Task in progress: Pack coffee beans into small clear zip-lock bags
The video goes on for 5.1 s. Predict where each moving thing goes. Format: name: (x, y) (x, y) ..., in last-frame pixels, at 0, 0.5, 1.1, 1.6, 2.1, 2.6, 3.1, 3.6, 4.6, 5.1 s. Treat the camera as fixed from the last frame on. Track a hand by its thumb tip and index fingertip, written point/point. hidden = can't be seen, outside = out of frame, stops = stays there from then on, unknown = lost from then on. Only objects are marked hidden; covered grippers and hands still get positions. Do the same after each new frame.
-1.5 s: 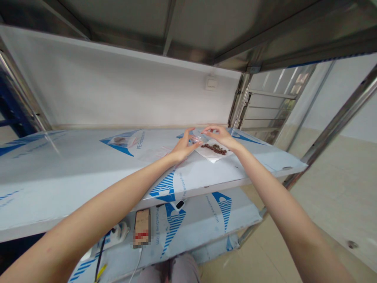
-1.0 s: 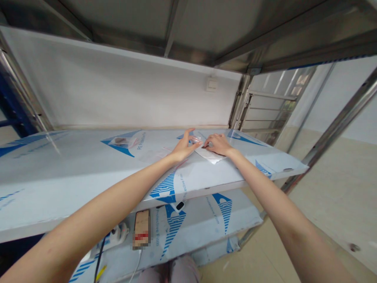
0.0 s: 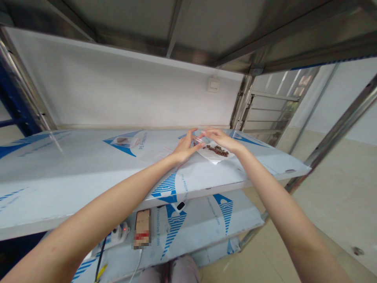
left hand: (205, 144)/(199, 130) (203, 145)/(196, 129) (196, 135)/(193, 127) (199, 145)/(197, 140) (199, 138)/(200, 140) (195, 134)/(197, 136) (196, 138)/(195, 138) (196, 140)/(194, 138) (198, 141)/(197, 143) (199, 138)/(199, 143)
right hand: (202, 133)/(199, 139) (198, 141)/(199, 142) (203, 133)/(204, 135) (207, 129)/(208, 131) (206, 129)/(207, 132) (203, 135)/(205, 125) (203, 135)/(206, 127) (203, 136)/(207, 130) (201, 137)/(202, 132) (200, 138)/(201, 132)

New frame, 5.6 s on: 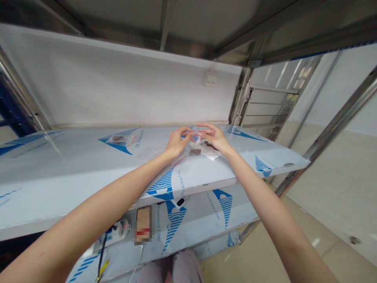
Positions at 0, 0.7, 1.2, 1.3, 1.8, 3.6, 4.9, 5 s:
small clear zip-lock bag: (196, 144) (197, 144) (195, 146) (196, 146) (196, 145) hidden (109, 142) (109, 142)
right hand: (198, 134)/(197, 127) (198, 136)/(199, 130) (197, 136)/(199, 128) (196, 136)/(200, 129) (198, 134)/(203, 126) (210, 153)/(209, 155) (208, 154)/(205, 152) (207, 155)/(205, 154)

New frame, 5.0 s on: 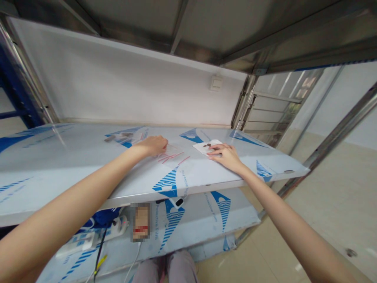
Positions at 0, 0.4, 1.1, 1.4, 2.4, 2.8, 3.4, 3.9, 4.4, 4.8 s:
left hand: (163, 147)/(162, 150) (165, 145)/(162, 147) (163, 142)/(160, 145) (165, 142)/(162, 142) (169, 142)/(166, 141) (170, 138)/(166, 139) (170, 138)/(167, 139) (172, 140)/(168, 139) stops
right hand: (210, 157)/(208, 156) (209, 151)/(209, 153) (201, 145)/(198, 144) (199, 146)/(197, 149) (197, 144)/(198, 148) (198, 142)/(198, 147) (197, 145)/(198, 148) (197, 144)/(197, 147) (199, 142)/(196, 144) (197, 145)/(196, 147)

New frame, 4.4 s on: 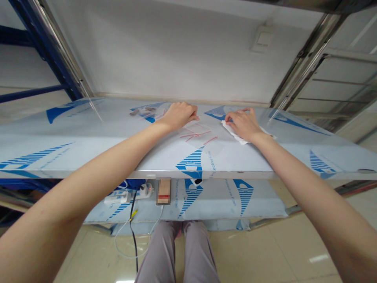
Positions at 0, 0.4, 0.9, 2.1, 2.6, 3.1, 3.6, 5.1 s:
small clear zip-lock bag: (193, 125) (193, 125) (193, 125) (193, 125) (193, 125) (195, 125) (194, 125) (198, 119)
left hand: (198, 118)/(192, 116) (198, 118)/(192, 116) (198, 118)/(191, 117) (200, 120)/(193, 117) (200, 121)/(193, 117) (201, 120)/(194, 117) (202, 121)/(195, 120) (205, 111)/(200, 114)
right hand: (229, 120)/(225, 122) (226, 123)/(224, 126) (225, 123)/(227, 127) (227, 123)/(224, 127) (226, 123)/(225, 125) (231, 113)/(226, 113) (234, 124)/(221, 118) (202, 113)/(199, 117)

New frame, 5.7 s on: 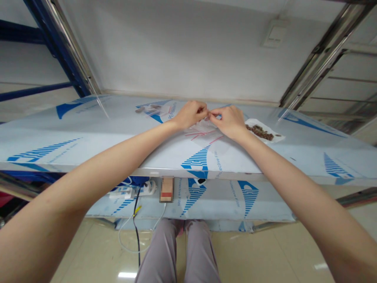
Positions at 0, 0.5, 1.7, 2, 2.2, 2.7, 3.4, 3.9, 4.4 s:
small clear zip-lock bag: (204, 121) (210, 120) (216, 116) (213, 115) (215, 112) (217, 108) (229, 109) (230, 112) (237, 115)
left hand: (207, 111)/(204, 119) (212, 117)/(204, 124) (217, 122)/(221, 99) (217, 120)/(221, 102) (218, 120)/(219, 103) (219, 115)/(219, 99) (242, 108)/(237, 103) (243, 110)/(239, 105) (251, 117)/(245, 109)
right hand: (210, 114)/(207, 118) (212, 116)/(209, 115) (216, 113)/(211, 101) (212, 113)/(210, 101) (209, 114)/(211, 96) (227, 107)/(228, 91) (272, 129)/(270, 131) (260, 133)/(257, 134) (250, 107)/(248, 107)

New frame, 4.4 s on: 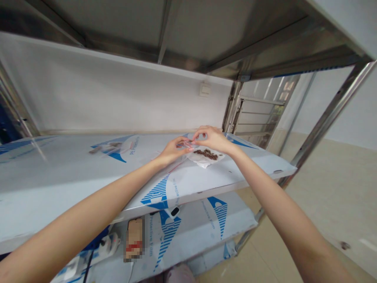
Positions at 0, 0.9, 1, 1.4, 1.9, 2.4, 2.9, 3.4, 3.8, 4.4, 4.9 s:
brown coffee bean: hidden hidden (211, 155) (198, 141) hidden hidden hidden hidden hidden hidden hidden
brown coffee bean: hidden hidden hidden hidden hidden (210, 154) (203, 144) (191, 144) hidden hidden hidden
brown coffee bean: hidden hidden hidden hidden hidden hidden hidden hidden hidden (205, 154) (196, 139)
right hand: (193, 142)/(192, 141) (212, 157)/(211, 158) (211, 157)/(211, 158) (198, 144)/(198, 144) (202, 138)/(200, 139) (211, 155)/(209, 156) (203, 144)/(203, 144) (192, 144)/(192, 144) (200, 138)/(198, 140) (206, 155)/(205, 155) (196, 142)/(197, 141)

